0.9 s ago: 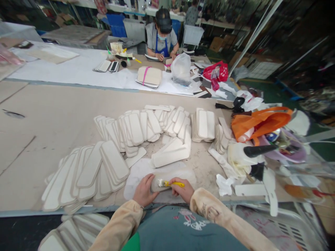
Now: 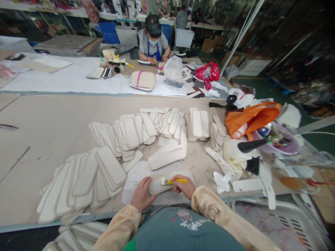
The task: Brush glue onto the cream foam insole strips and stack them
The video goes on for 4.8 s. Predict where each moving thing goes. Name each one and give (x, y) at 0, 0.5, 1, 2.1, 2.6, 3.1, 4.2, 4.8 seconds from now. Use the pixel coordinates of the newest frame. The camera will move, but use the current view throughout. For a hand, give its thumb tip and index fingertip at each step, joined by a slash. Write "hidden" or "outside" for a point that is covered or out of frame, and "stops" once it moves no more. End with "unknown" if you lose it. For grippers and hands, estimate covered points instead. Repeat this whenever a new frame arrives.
yellow-handled glue brush: (173, 181) (174, 188) (207, 179) (218, 189) (221, 184) (215, 175) (194, 166) (195, 163)
cream foam insole strip: (167, 158) (167, 158) (167, 158) (170, 158) (167, 159) (186, 187) (171, 180) (170, 181)
left hand: (154, 194)/(152, 179) (153, 193)/(152, 179) (153, 193)/(152, 179) (158, 169)/(159, 160) (155, 157)/(156, 157) (167, 190)/(164, 198) (152, 187)/(147, 182) (153, 186)/(149, 183)
right hand: (175, 183)/(172, 182) (175, 190)/(172, 189) (209, 180)/(205, 179) (220, 190)/(215, 187) (221, 187)/(217, 183) (213, 183)/(214, 180) (188, 171)/(192, 170) (191, 171)/(191, 170)

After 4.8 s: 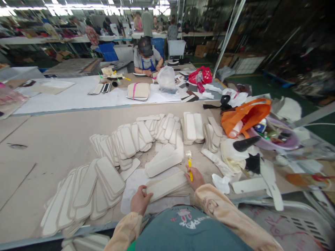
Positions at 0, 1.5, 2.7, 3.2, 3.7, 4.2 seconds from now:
yellow-handled glue brush: (190, 167) (190, 173) (195, 173) (194, 175) (214, 180) (228, 181)
cream foam insole strip: (166, 186) (167, 185) (167, 194) (167, 174) (185, 174) (202, 175)
beige backing strip: (166, 188) (167, 187) (167, 196) (168, 176) (187, 178) (205, 179)
left hand: (150, 193)/(147, 189) (150, 192)/(151, 186) (155, 188)/(152, 181) (156, 154)/(154, 148) (168, 147)/(167, 139) (185, 145)/(184, 138)
right hand: (187, 175)/(187, 174) (186, 181)/(187, 177) (188, 182)/(193, 179) (186, 185)/(194, 181) (206, 193)/(212, 184) (220, 195)/(226, 186)

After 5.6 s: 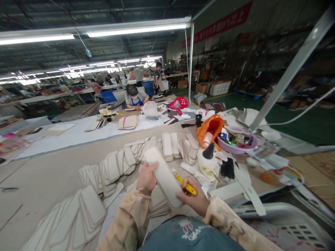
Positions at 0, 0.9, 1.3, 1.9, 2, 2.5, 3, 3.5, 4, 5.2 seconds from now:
yellow-handled glue brush: (185, 184) (184, 185) (184, 188) (184, 190) (184, 188) (183, 188) (183, 190) (183, 167) (181, 162) (166, 155)
cream foam insole strip: (164, 176) (165, 175) (165, 179) (165, 181) (164, 180) (163, 179) (163, 182) (167, 179) (167, 184) (153, 183)
beige backing strip: (164, 178) (165, 177) (165, 181) (165, 183) (164, 181) (163, 180) (163, 184) (167, 181) (168, 185) (154, 184)
left hand: (160, 162)/(156, 156) (162, 162)/(159, 157) (153, 155)/(153, 153) (153, 156)/(152, 154) (153, 156)/(152, 154) (153, 156)/(151, 154) (151, 157)/(150, 156) (164, 168)/(162, 168) (168, 185)/(174, 178) (148, 214)/(156, 202)
right hand: (178, 196)/(186, 189) (176, 195)/(184, 188) (177, 199)/(184, 191) (176, 200)/(184, 192) (177, 200)/(184, 192) (175, 199)/(183, 191) (175, 199)/(183, 193) (176, 176)/(184, 172) (174, 166)/(183, 166) (160, 158)/(168, 158)

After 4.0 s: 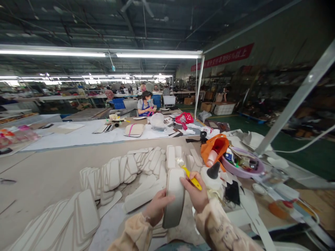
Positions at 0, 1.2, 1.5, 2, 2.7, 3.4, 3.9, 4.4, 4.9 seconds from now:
yellow-handled glue brush: (190, 176) (174, 167) (173, 166) (172, 163) (158, 167) (161, 196) (160, 215) (142, 221) (147, 217)
cream foam insole strip: (174, 197) (159, 196) (158, 195) (156, 194) (138, 206) (102, 203) (84, 202) stops
beige backing strip: (175, 198) (160, 197) (158, 196) (156, 195) (138, 207) (101, 204) (84, 203) stops
left hand: (176, 198)/(181, 192) (150, 228)/(159, 216) (149, 226)/(158, 214) (148, 221)/(155, 215) (133, 203)/(139, 207) unknown
right hand: (183, 179)/(191, 181) (168, 170)/(175, 170) (167, 169)/(175, 169) (164, 166)/(173, 166) (152, 171)/(161, 169) (158, 197)/(161, 201) (158, 216)/(160, 219) (141, 223)/(140, 226) (147, 218)/(144, 220)

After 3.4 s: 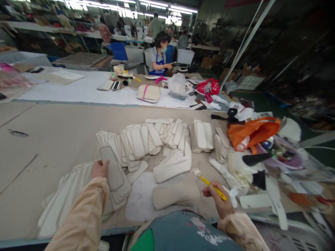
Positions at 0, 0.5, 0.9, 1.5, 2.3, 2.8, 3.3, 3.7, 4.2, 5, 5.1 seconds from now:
yellow-handled glue brush: (210, 185) (205, 200) (185, 201) (184, 194) (175, 204) (187, 197) (173, 200) (172, 197) (202, 187) (199, 193) (186, 198)
cream foam insole strip: (135, 176) (112, 169) stops
beige backing strip: (136, 177) (112, 170) stops
right hand: (210, 187)/(209, 189) (206, 202)/(202, 202) (186, 204)/(183, 205) (185, 196)/(182, 197) (177, 211)/(171, 208) (186, 198)/(183, 198) (173, 200)/(169, 199) (173, 197)/(169, 196) (201, 187)/(198, 186) (198, 194)/(194, 192) (189, 198)/(184, 196)

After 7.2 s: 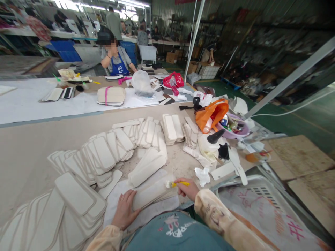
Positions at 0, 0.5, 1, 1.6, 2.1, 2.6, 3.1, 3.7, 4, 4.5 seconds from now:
yellow-handled glue brush: (178, 184) (182, 180) (194, 181) (192, 180) (195, 177) (174, 186) (173, 176) (171, 172) (173, 171) (174, 170)
cream foam insole strip: (149, 172) (149, 172) (152, 169) (152, 167) (145, 162) (160, 206) (154, 195) (154, 191) stops
left hand: (137, 207)/(137, 193) (136, 208)/(135, 191) (142, 183)/(144, 172) (140, 179)/(141, 178) (132, 169)/(134, 170) (146, 204)/(150, 206) (135, 205)/(131, 201) (134, 201)/(131, 197) stops
right hand: (179, 183)/(177, 182) (181, 180)/(179, 180) (194, 181)/(191, 178) (192, 182)/(189, 179) (193, 181)/(191, 177) (173, 199)/(175, 194) (171, 185)/(171, 182) (168, 179)/(169, 176) (171, 178)/(171, 175) (173, 177)/(171, 174)

